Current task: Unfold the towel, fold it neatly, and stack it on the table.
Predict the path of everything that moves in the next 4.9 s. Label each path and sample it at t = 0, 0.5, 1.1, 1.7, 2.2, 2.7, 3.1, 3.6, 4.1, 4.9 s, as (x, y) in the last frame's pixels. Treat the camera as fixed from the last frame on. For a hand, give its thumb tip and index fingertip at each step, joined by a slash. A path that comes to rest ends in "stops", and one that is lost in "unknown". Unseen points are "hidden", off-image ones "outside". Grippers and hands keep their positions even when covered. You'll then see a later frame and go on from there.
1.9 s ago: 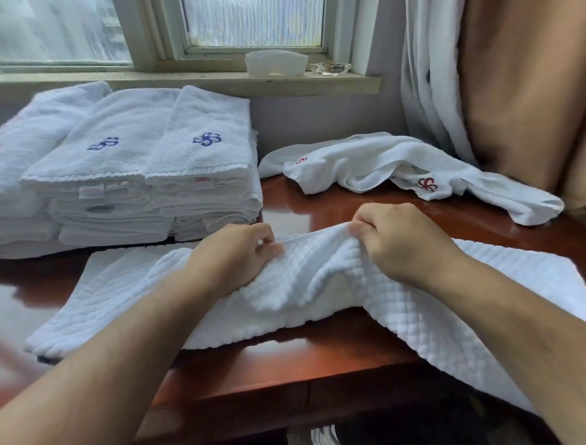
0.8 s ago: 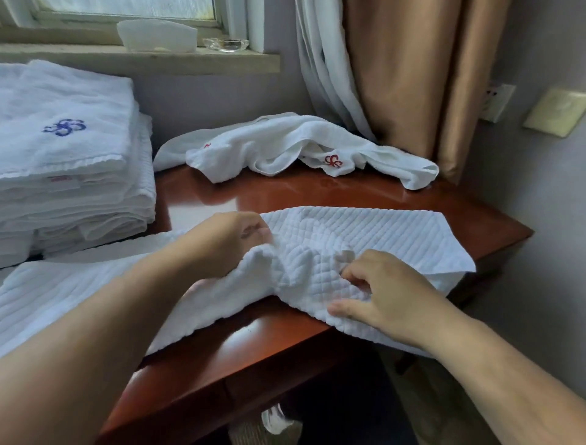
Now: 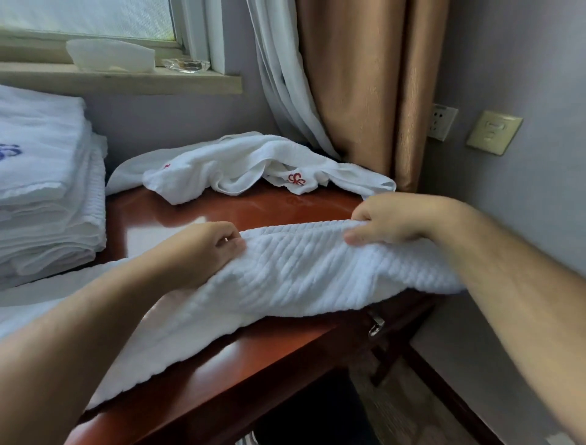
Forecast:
white quilted towel: (243, 284) (228, 280) (245, 291) (240, 290) (202, 303) (205, 291) (199, 296) (189, 299) (190, 299) (253, 278)
left hand: (244, 240)/(236, 253) (228, 233)/(212, 233) (243, 252)/(244, 221) (231, 241)/(233, 218) (174, 257)/(171, 240) outside outside outside outside (86, 275)/(79, 242)
right hand: (342, 238)/(372, 236) (327, 218)/(352, 207) (319, 224)/(343, 208) (356, 196)/(354, 192) (261, 230)/(289, 214) (42, 328)/(65, 283) outside outside (22, 208)/outside (197, 229)/(194, 248)

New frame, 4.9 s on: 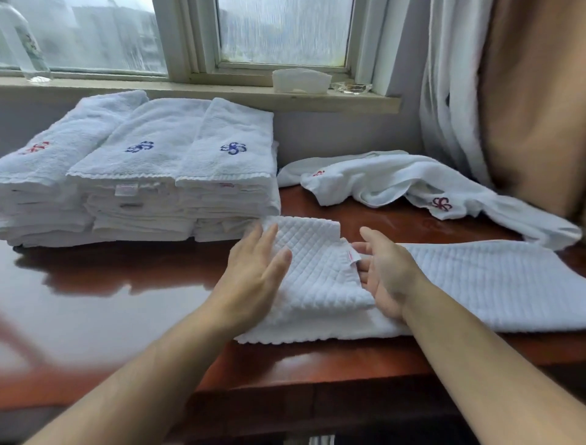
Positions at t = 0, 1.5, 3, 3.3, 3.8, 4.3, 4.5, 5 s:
white quilted towel: (403, 289) (464, 290) (362, 291) (279, 278) (179, 202) (99, 143) (96, 126) (121, 144)
left hand: (286, 246)/(273, 221) (469, 282)/(458, 250) (310, 237)/(318, 190) (206, 203)/(210, 157) (103, 200)/(131, 194) outside/(22, 119) (4, 88)/(28, 104) (42, 120)/(64, 129)
right hand: (357, 231)/(346, 247) (573, 266)/(567, 258) (350, 244)/(341, 215) (247, 211)/(246, 204) (156, 68)/(165, 85) (94, 28)/(92, 46) (98, 30)/(95, 46) (131, 96)/(131, 108)

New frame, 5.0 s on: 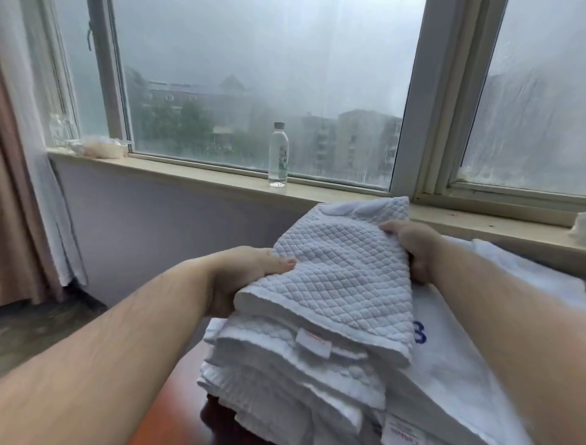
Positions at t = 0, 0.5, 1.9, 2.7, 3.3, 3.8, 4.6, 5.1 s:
white quilted towel: (339, 275) (409, 268) (401, 287) (450, 270) stops
left hand: (295, 263)/(308, 271) (375, 269)/(386, 288) (521, 415)/(486, 344) outside outside outside outside unknown
right hand: (374, 228)/(365, 237) (454, 231)/(438, 230) (542, 325)/(526, 335) outside outside unknown

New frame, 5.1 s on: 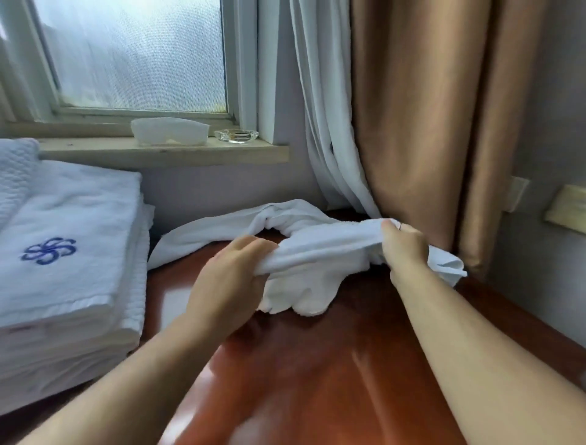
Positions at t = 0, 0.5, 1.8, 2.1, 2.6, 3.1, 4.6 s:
white towel with red flower emblem: (339, 252) hidden (351, 393) (334, 424) (364, 381) outside outside
left hand: (263, 266)/(280, 258) (216, 86)/(185, 150) (285, 394)/(258, 337) (251, 374)/(227, 346) (325, 346)/(313, 311) (145, 399)/(134, 386) (364, 379)/(344, 332)
right hand: (388, 220)/(381, 230) outside (386, 290)/(386, 267) (342, 296)/(348, 315) (385, 290)/(384, 277) (230, 381)/(240, 359) (446, 402)/(438, 376)

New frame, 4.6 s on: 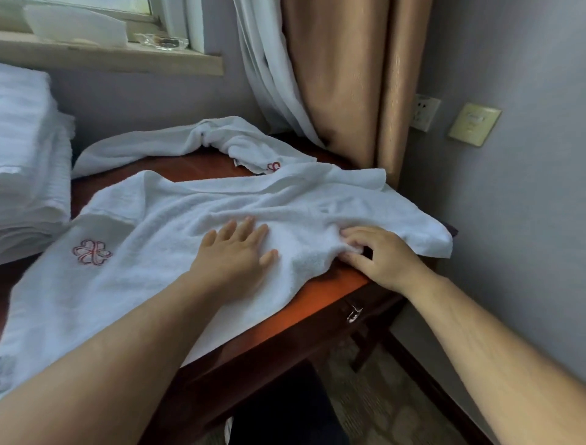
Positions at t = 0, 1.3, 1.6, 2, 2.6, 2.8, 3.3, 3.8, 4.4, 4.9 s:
white towel with red flower emblem: (252, 243) (264, 275) (247, 282) (253, 278) (247, 285) (248, 287) (247, 293) (262, 290) (277, 286) (262, 293)
left hand: (275, 247)/(265, 220) (250, 256)/(242, 237) (126, 253)/(105, 228) (36, 229)/(56, 218) (37, 331)/(47, 319) (34, 358)/(59, 346) outside/(34, 351) (274, 237)/(264, 210) (278, 214)/(274, 217) (267, 213)/(279, 205)
right hand: (335, 257)/(334, 244) (301, 201)/(309, 204) (218, 209)/(225, 215) (139, 260)/(139, 261) (167, 286)/(202, 272) (153, 286)/(160, 257) (211, 279)/(237, 277) (335, 223)/(320, 220) (352, 172)/(353, 176) (402, 176)/(396, 175)

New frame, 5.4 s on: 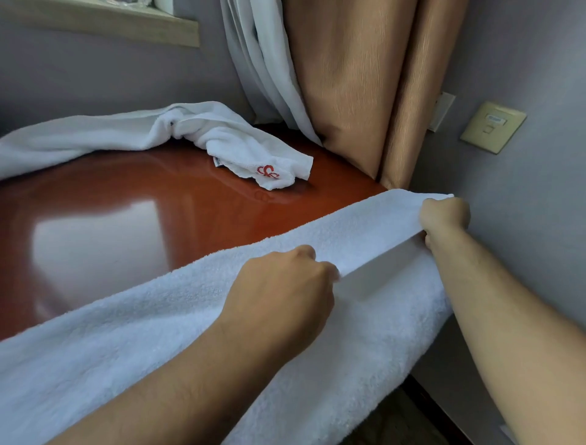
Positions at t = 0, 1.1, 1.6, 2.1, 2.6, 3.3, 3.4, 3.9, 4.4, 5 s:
white towel with red flower emblem: (247, 349) (227, 367) (233, 380) outside outside outside outside (148, 416) (177, 374) (183, 354)
left hand: (323, 263)/(335, 259) (302, 339)/(296, 270) outside unknown
right hand: (435, 204)/(436, 203) (374, 214)/(400, 208) (132, 335)/(194, 269) outside outside outside outside outside (2, 401)/outside (207, 311)/(198, 324)

